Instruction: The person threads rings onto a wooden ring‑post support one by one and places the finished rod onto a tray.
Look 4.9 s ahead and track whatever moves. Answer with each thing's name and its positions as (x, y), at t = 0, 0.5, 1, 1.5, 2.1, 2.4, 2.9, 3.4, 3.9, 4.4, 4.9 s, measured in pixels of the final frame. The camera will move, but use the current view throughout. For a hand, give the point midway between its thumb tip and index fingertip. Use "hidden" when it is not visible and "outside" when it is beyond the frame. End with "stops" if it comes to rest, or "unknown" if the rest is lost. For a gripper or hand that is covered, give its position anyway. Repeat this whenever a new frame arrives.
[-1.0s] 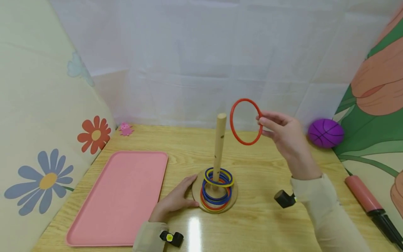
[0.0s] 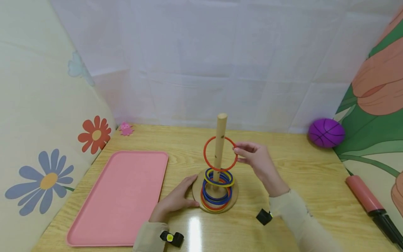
red plastic ring: (220, 154) (221, 170) (220, 176) stops
pink tray: (124, 195) (124, 195) (124, 195) (124, 195) (124, 195) (124, 195) (124, 195) (124, 195) (124, 195) (124, 196) (132, 196)
right hand: (220, 146) (219, 163) (218, 170) (222, 169) (208, 168) (204, 169) stops

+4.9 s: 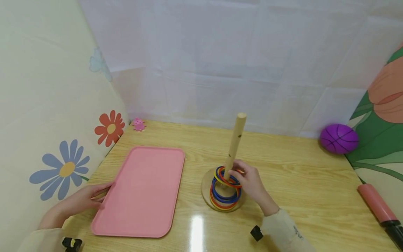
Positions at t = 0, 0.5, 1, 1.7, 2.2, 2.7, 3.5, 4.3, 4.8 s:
red plastic ring: (230, 176) (239, 175) (246, 173) (250, 172) (250, 173) (245, 176) (245, 178) (242, 173) (241, 172)
wooden ring post with stacked rings: (229, 167) (238, 164) (246, 162) (250, 159) (249, 160) (244, 164) (244, 168) (242, 163) (241, 161)
pink tray: (144, 189) (162, 189) (178, 189) (207, 190) (221, 193) (229, 195) (237, 197) stops
left hand: (102, 193) (121, 192) (139, 190) (166, 189) (180, 190) (189, 193) (193, 197) stops
right hand: (214, 165) (223, 163) (230, 161) (235, 159) (234, 159) (230, 163) (229, 167) (226, 163) (225, 161)

